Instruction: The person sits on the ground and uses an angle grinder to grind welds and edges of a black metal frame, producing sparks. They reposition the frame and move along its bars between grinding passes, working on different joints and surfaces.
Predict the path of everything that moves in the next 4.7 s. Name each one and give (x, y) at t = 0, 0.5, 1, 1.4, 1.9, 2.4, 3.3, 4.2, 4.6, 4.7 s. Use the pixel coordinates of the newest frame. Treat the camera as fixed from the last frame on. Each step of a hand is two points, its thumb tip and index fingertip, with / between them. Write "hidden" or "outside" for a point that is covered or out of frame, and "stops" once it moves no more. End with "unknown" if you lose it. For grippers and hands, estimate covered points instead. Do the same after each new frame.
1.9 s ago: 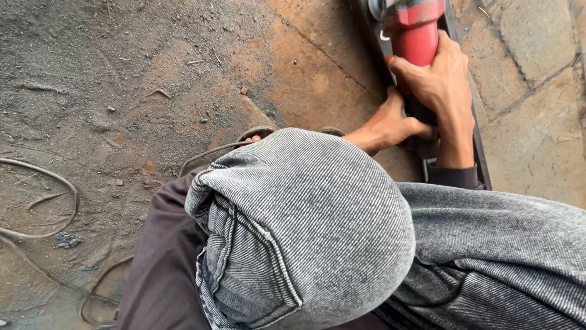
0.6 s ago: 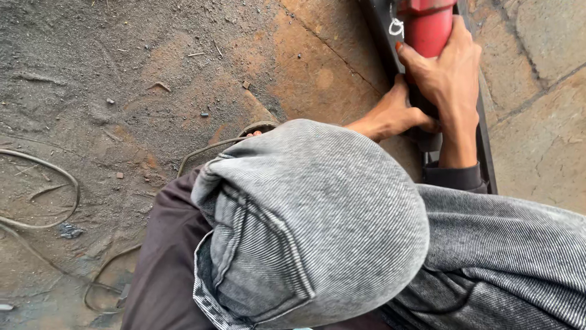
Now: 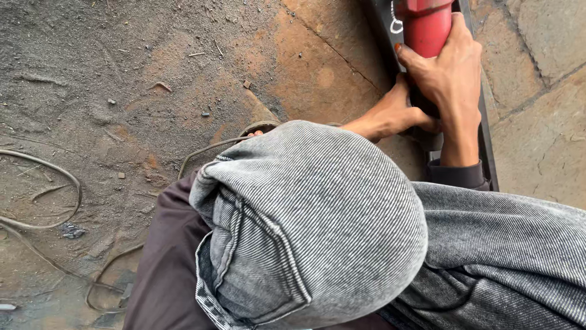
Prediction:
red angle grinder: (427, 41) (428, 29) (418, 23) (423, 9) outside outside (419, 14) (412, 21) (445, 50) (443, 54)
left hand: (438, 126)/(422, 72) (430, 113)/(428, 57) (426, 100)/(425, 46) (431, 85)/(437, 39) (432, 70)/(438, 25) (430, 70)/(434, 37) (431, 93)/(429, 40) (431, 107)/(431, 56) (446, 132)/(429, 81) (446, 135)/(413, 69)
right hand: (407, 48)/(443, 28) (400, 39)/(439, 16) (393, 29)/(436, 5) (395, 20)/outside (396, 9)/outside (398, 8)/outside (395, 23)/outside (387, 36)/(429, 2) (420, 60)/(456, 39) (419, 64)/(454, 43)

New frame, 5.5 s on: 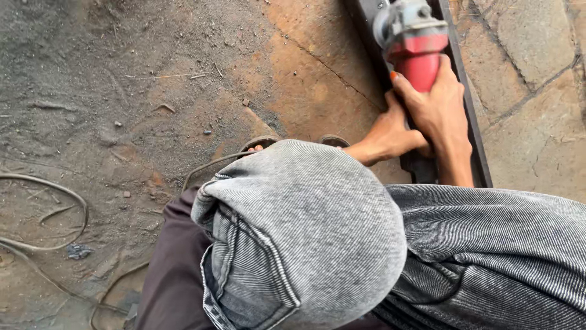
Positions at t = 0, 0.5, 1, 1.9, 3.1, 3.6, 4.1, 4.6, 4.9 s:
red angle grinder: (419, 75) (418, 70) (422, 58) (423, 59) (494, 105) (484, 106) (448, 90) (397, 79) (398, 79)
black welded metal frame: (428, 103) (428, 103) (428, 103) (428, 103) (445, 102) (445, 114) (443, 114) (424, 110) (424, 110)
left hand: (426, 139)/(391, 84) (427, 135)/(395, 80) (431, 125)/(396, 71) (434, 127)/(399, 68) (396, 95)/(415, 73) (389, 97)/(398, 78) (405, 97)/(411, 91) (407, 147)/(391, 89) (408, 147)/(394, 85)
right hand: (393, 74)/(428, 59) (393, 75)/(431, 54) (397, 66)/(435, 46) (397, 66)/(435, 45) (492, 103)/(479, 100) (479, 103)/(473, 92) (432, 93)/(457, 64) (376, 90)/(413, 55) (371, 86)/(415, 53)

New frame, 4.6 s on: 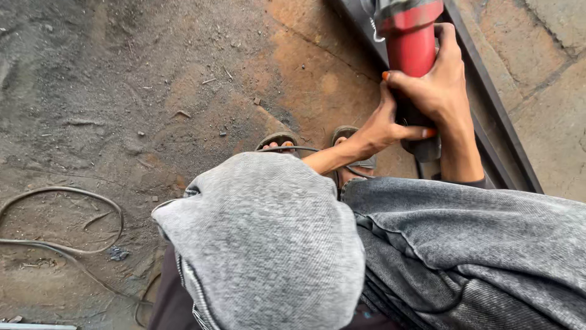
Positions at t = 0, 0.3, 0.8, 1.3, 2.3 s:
red angle grinder: (413, 60) (413, 60) (408, 47) (405, 41) (397, 37)
left hand: (429, 131)/(407, 72) (430, 131)/(410, 67) (421, 117)/(409, 58) (421, 109)/(411, 54) (417, 104)/(423, 56)
right hand: (391, 74)/(429, 33) (385, 71)/(430, 30) (383, 57)/(429, 15) (382, 52)/outside (377, 49)/(423, 1)

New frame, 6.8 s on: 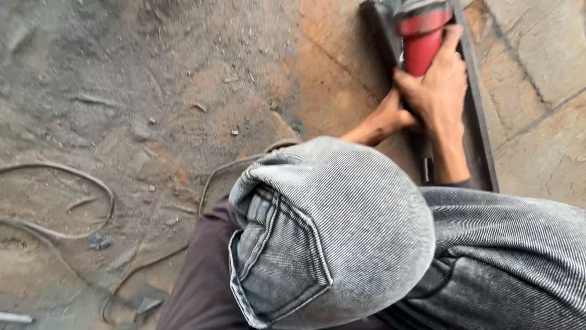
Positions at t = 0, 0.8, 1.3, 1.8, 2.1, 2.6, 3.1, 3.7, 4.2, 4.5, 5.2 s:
red angle grinder: (420, 60) (427, 62) (412, 57) (458, 81) (459, 75) (454, 79) (479, 75) (547, 100) (516, 106) (454, 125) (415, 112)
black welded metal frame: (438, 105) (438, 105) (438, 105) (438, 105) (438, 105) (438, 105) (438, 105) (464, 121) (431, 136) (411, 143) (427, 144)
right hand: (396, 69)/(443, 31) (406, 69)/(451, 33) (396, 64)/(441, 25) (435, 90)/(474, 67) (438, 84)/(475, 63) (431, 85)/(476, 62) (466, 82)/(494, 62) (549, 94)/(542, 89) (503, 107)/(525, 87) (434, 130)/(468, 99) (397, 125)/(427, 72)

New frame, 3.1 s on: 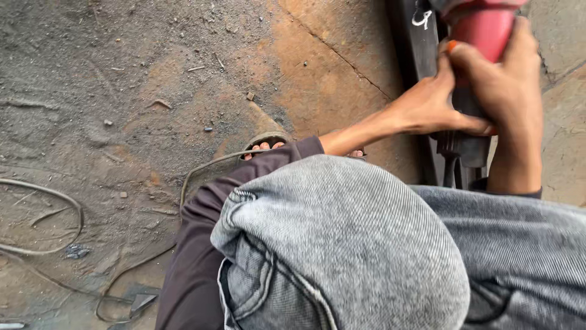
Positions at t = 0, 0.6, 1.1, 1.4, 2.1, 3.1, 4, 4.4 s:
red angle grinder: (479, 44) (551, 72) (518, 82) (448, 104) (406, 89) (391, 69) (389, 65) (396, 66)
black welded metal frame: (458, 87) (461, 97) (426, 114) (404, 124) (420, 127) stops
left hand: (486, 135)/(444, 38) (408, 100)/(439, 68) (383, 122)/(398, 93) (371, 150)/(388, 113) (434, 158)/(434, 107) (426, 143)/(430, 104) (422, 141)/(425, 104) (427, 141)/(431, 104)
right hand: (464, 52)/(496, 27) (555, 66)/(547, 58) (504, 84)/(530, 59) (427, 111)/(465, 73) (385, 107)/(420, 43) (376, 93)/(403, 29) (374, 86)/(402, 33) (376, 85)/(405, 43)

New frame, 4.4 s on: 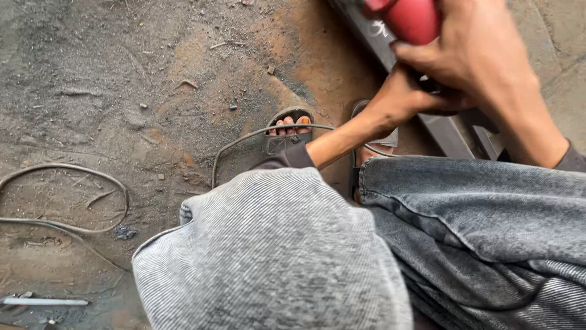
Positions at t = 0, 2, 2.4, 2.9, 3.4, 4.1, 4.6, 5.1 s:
red angle grinder: (417, 25) (423, 24) (422, 46) (425, 33) (419, 37) (455, 42) (440, 9) (420, 15)
left hand: (457, 103)/(460, 64) (464, 99)/(463, 64) (458, 126)/(452, 70) (466, 117)/(462, 65) (458, 111)/(452, 63) (479, 130)/(443, 59) (465, 112)/(421, 23) (462, 114)/(432, 37)

